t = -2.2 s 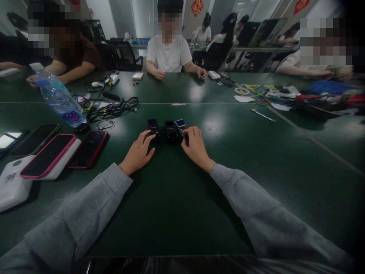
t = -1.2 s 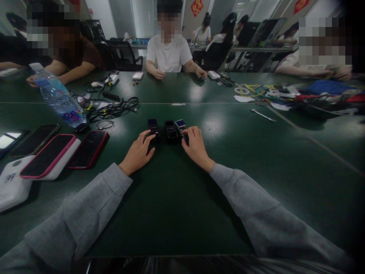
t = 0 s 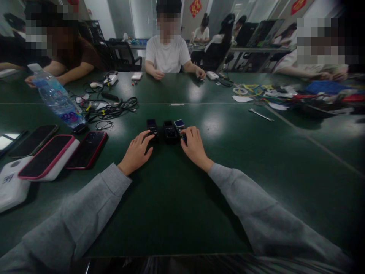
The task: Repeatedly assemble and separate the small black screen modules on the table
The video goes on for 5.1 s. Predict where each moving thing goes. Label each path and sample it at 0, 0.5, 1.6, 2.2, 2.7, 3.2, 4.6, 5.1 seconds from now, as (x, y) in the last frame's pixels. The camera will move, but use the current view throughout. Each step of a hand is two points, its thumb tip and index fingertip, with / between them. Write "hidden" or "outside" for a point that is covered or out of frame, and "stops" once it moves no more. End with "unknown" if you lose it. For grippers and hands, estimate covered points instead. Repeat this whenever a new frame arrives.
black module with dark screen: (169, 132) (169, 132) (169, 132) (169, 132) (169, 132) (169, 132) (192, 161) (190, 149)
silver-edged screen module: (181, 129) (181, 129) (182, 132) (189, 146) (241, 160) (364, 192) hidden hidden
right hand: (184, 140)/(181, 134) (185, 140)/(181, 133) (181, 140)/(182, 128) (190, 155)/(187, 139) unknown

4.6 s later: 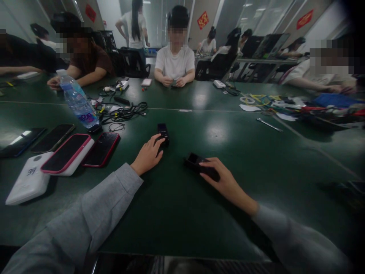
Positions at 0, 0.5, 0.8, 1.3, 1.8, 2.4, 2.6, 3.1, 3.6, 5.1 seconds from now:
black module with dark screen: (201, 166) (200, 154) (199, 149) (197, 140) (174, 139) stops

